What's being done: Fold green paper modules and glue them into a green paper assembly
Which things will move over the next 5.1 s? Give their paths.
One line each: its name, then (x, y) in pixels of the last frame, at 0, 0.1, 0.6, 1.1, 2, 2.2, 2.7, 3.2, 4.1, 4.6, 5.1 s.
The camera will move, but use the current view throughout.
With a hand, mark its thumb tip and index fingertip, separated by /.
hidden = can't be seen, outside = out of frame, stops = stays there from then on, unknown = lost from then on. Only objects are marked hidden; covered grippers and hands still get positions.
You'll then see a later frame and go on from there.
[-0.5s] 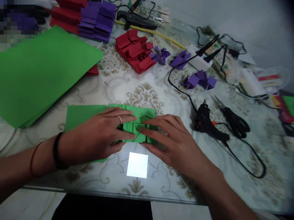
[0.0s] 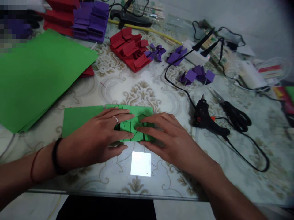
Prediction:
green folded paper assembly: (130, 123) (130, 123) (133, 122) (133, 121) (131, 120) (131, 121) (132, 129) (134, 141) (139, 165) (140, 166) (143, 163)
left hand: (125, 141)/(132, 137) (127, 141)/(132, 137) (129, 137)/(132, 138) (128, 136)/(137, 135) (125, 137)/(139, 137) (127, 138)/(140, 136) (128, 163)/(149, 144) (135, 130)/(134, 106) (143, 146)/(129, 157) unknown
right hand: (139, 139)/(136, 131) (141, 140)/(137, 131) (154, 138)/(146, 131) (155, 137)/(145, 131) (152, 137)/(144, 134) (150, 139)/(143, 135) (147, 135)/(153, 130) (157, 138)/(169, 129) (150, 139)/(152, 149) (149, 142)/(152, 153) (156, 143)/(158, 156)

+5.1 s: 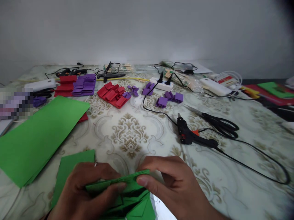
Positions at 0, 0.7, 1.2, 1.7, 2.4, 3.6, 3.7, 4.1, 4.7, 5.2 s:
green folded paper assembly: (128, 197) (126, 190) (128, 187) (128, 194) (127, 180) (131, 167) (130, 168) (125, 173) (125, 179) (124, 183)
left hand: (120, 182)/(118, 192) (120, 162)/(118, 152) (126, 172)/(118, 175) (127, 173)/(117, 181) (124, 167)/(115, 179) (124, 175)/(118, 153) (125, 174)/(121, 148) (120, 161)/(124, 145) (116, 155)/(122, 148) (119, 161)/(122, 148)
right hand: (131, 174)/(138, 187) (128, 170)/(137, 178) (130, 172)/(141, 184) (127, 171)/(145, 182) (135, 162)/(133, 148) (141, 149)/(139, 138) (138, 153)/(136, 139) (129, 175)/(129, 154) (131, 172)/(135, 161) (132, 174)/(132, 178)

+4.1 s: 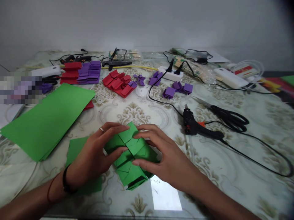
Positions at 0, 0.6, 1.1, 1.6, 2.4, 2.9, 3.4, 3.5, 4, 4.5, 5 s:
green folded paper assembly: (130, 155) (129, 160) (128, 163) (124, 166) (132, 167) (130, 169) (128, 167) (128, 168) (126, 163) (127, 166) (130, 161)
left hand: (124, 145)/(129, 130) (122, 139)/(127, 133) (124, 145)/(127, 134) (121, 137)/(123, 136) (128, 151)/(127, 135) (130, 152)/(128, 144) (128, 148)/(126, 147) (129, 150)/(128, 144) (123, 137)/(125, 136) (124, 138)/(128, 133) (128, 145)/(127, 133)
right hand: (133, 158)/(134, 139) (135, 155)/(139, 146) (136, 156)/(136, 159) (134, 162)/(135, 167) (132, 155)/(134, 149) (127, 156)/(137, 155) (126, 164)/(125, 154) (127, 162)/(125, 157) (134, 155)/(134, 138) (132, 164)/(132, 163) (137, 156)/(139, 150)

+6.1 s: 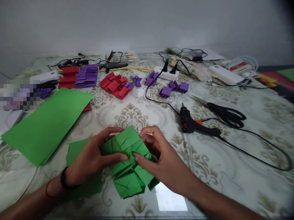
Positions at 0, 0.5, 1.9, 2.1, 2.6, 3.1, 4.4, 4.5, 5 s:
green folded paper assembly: (129, 161) (125, 159) (125, 156) (125, 155) (125, 159) (127, 160) (131, 170) (131, 171) (133, 177)
left hand: (129, 155)/(125, 133) (126, 146)/(123, 127) (125, 146)/(119, 128) (123, 145)/(120, 128) (125, 149)/(122, 128) (116, 147)/(129, 136) (120, 153)/(125, 161) (121, 154)/(126, 162) (124, 158)/(128, 167)
right hand: (135, 152)/(139, 140) (132, 157)/(130, 156) (136, 147)/(135, 139) (136, 147)/(133, 140) (134, 151)/(135, 147) (135, 147)/(137, 148) (133, 150)/(128, 155) (133, 152)/(127, 155) (132, 162)/(130, 159)

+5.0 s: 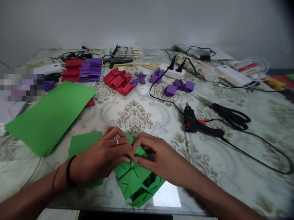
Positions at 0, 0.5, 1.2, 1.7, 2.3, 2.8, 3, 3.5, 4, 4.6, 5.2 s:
green folded paper assembly: (136, 171) (135, 168) (132, 166) (132, 162) (133, 163) (134, 165) (133, 167) (133, 168) (133, 171) stops
left hand: (127, 153)/(131, 162) (132, 157)/(137, 137) (129, 154)/(129, 130) (129, 156)/(131, 141) (126, 151)/(127, 155) (125, 155)/(132, 156) (123, 154)/(130, 156) (124, 155)/(128, 161) (124, 159)/(128, 163) (130, 164)/(123, 163) (128, 163)/(125, 163)
right hand: (134, 158)/(133, 154) (134, 155)/(135, 153) (134, 152)/(133, 140) (135, 147)/(132, 137) (139, 147)/(129, 154) (133, 159)/(132, 157) (131, 160)/(132, 159) (133, 159)/(133, 162) (132, 157)/(136, 160) (135, 156)/(130, 156) (136, 157)/(136, 156)

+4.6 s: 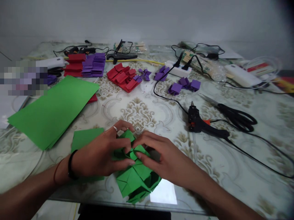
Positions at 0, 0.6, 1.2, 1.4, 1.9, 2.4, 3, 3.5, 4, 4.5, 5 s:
green folded paper assembly: (135, 167) (135, 167) (135, 156) (135, 156) (134, 157) (134, 157) (134, 153) stops
left hand: (132, 161)/(126, 159) (131, 160)/(127, 160) (128, 149)/(136, 138) (127, 143)/(134, 123) (128, 140)/(129, 129) (128, 143)/(132, 128) (129, 139)/(131, 126) stops
right hand: (137, 153)/(132, 153) (138, 154)/(139, 153) (141, 142)/(141, 142) (141, 141)/(141, 142) (139, 142)/(141, 140) (140, 140)/(140, 136) (135, 147)/(142, 144) (139, 144)/(142, 146) (140, 141)/(139, 142) stops

